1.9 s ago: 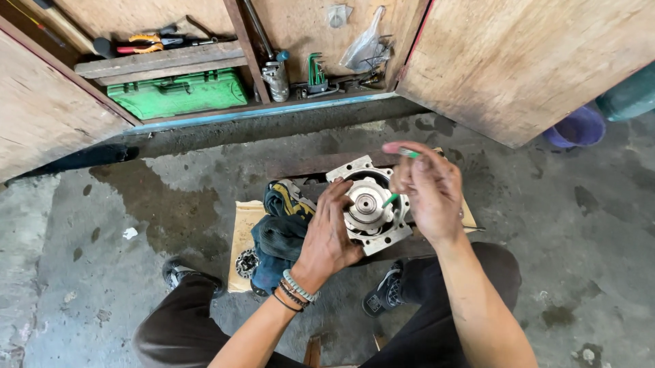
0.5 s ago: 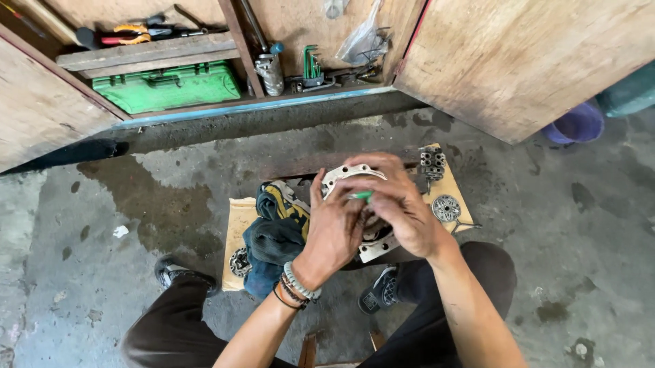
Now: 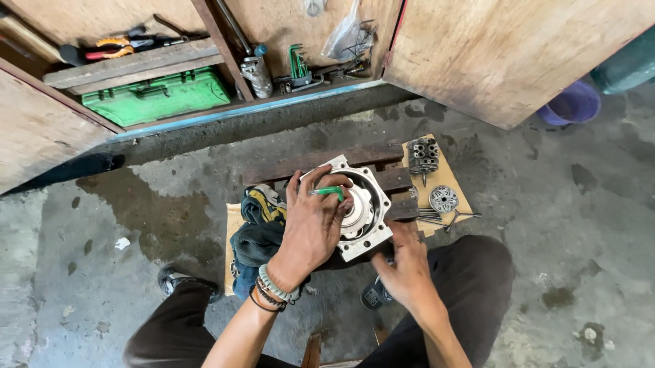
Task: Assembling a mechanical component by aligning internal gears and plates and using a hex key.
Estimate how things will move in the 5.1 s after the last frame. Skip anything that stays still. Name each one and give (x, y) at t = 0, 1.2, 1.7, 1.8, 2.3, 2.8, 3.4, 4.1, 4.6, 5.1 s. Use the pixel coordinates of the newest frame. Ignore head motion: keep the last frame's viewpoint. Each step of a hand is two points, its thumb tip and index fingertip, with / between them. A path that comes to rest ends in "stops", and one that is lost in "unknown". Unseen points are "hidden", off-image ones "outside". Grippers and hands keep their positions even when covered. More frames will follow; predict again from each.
green hex key: (334, 192) (336, 185) (284, 199) (277, 201) (236, 222) (239, 220) (244, 205) (274, 181) (269, 168) (265, 155)
silver metal compressor housing: (351, 211) (354, 212) (340, 216) (338, 216) (319, 224) (323, 224) (326, 230) (325, 224) (318, 208) (314, 205)
left hand: (351, 203)/(342, 215) (354, 206)/(353, 214) (322, 209)/(325, 220) (313, 208)/(318, 220) (274, 224)/(289, 235) (276, 223)/(291, 233) (275, 216)/(292, 221) (285, 198)/(300, 199) (284, 190)/(292, 193) (290, 187)/(300, 192)
right hand: (380, 256)/(380, 221) (336, 259)/(387, 221) (339, 251)/(382, 219) (341, 253)/(377, 222) (336, 251)/(344, 238) (349, 235)/(336, 240) (344, 259)/(333, 247) (333, 294)/(326, 271) (347, 265)/(361, 219) (336, 260)/(375, 185)

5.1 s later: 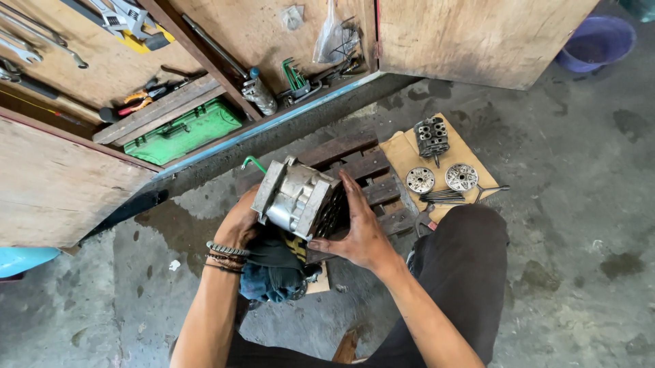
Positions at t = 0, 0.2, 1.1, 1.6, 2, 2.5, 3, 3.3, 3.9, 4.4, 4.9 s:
silver metal compressor housing: (298, 199) (302, 199) (299, 204) (302, 205) (302, 209) (304, 210) (302, 208) (302, 209) (301, 209) (303, 212) (304, 216)
left hand: (284, 188)/(298, 191) (284, 187)/(298, 192) (285, 185)/(302, 193) (284, 191)/(301, 199) (283, 196)/(297, 205) (278, 204)/(280, 213) (281, 206)/(285, 213) (280, 207)/(284, 213) (268, 223)/(272, 227) (285, 207)/(290, 209) (290, 202)/(294, 202)
right hand: (306, 244)/(339, 171) (301, 250)/(338, 171) (284, 247)/(328, 176) (280, 251)/(319, 177) (277, 249)/(320, 191) (280, 251)/(313, 225) (283, 243)/(302, 242) (284, 240)/(301, 242) (287, 236)/(304, 236) (318, 253)/(325, 211) (330, 244)/(331, 194)

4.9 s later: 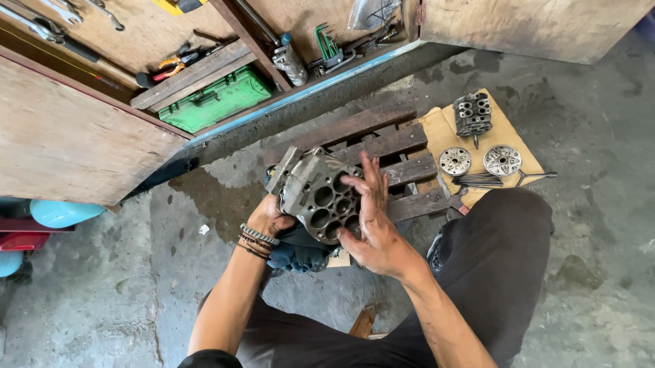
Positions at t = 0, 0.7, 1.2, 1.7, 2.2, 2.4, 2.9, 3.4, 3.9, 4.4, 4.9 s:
left hand: (305, 180)/(310, 181) (291, 184)/(306, 198) (291, 185)/(300, 199) (291, 186)/(294, 199) (281, 186)/(295, 194) (282, 187)/(295, 196) (288, 191)/(292, 203) (292, 181)/(305, 188) (276, 193)/(288, 200) (286, 189)/(296, 196) (280, 195)/(293, 201)
right hand: (342, 227)/(346, 174) (349, 226)/(349, 168) (346, 235)/(352, 155) (330, 232)/(349, 166) (330, 236)/(350, 161) (330, 237)/(352, 166) (339, 237)/(352, 168) (316, 237)/(335, 224) (318, 241)/(330, 229) (319, 237)/(331, 227) (320, 232)/(337, 227)

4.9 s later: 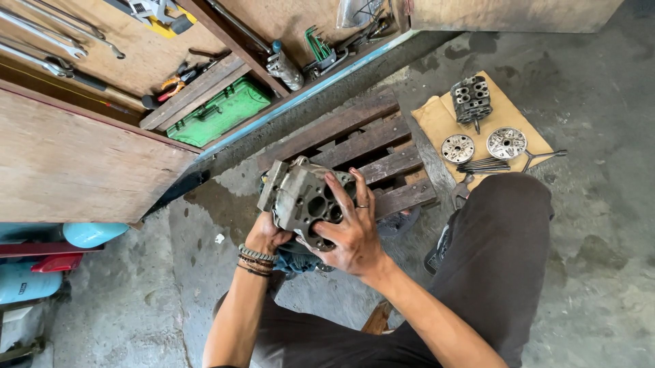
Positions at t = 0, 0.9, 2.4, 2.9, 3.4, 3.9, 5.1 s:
green hex key: hidden (244, 179) (327, 190) (334, 178) (343, 173) (294, 151) (262, 158)
silver metal compressor housing: (310, 201) (317, 203) (358, 198) (357, 192) (355, 190) (341, 190) (333, 197)
left hand: (272, 202)/(286, 207) (275, 182)/(287, 200) (335, 201)/(333, 193) (341, 198)/(339, 189) (345, 191)/(343, 190) (296, 171)/(298, 171) (266, 176)/(282, 194)
right hand: (301, 236)/(318, 229) (294, 243)/(315, 207) (389, 221)/(390, 213) (378, 205)/(387, 225) (377, 197)/(393, 235) (351, 200)/(379, 237) (349, 222)/(331, 179)

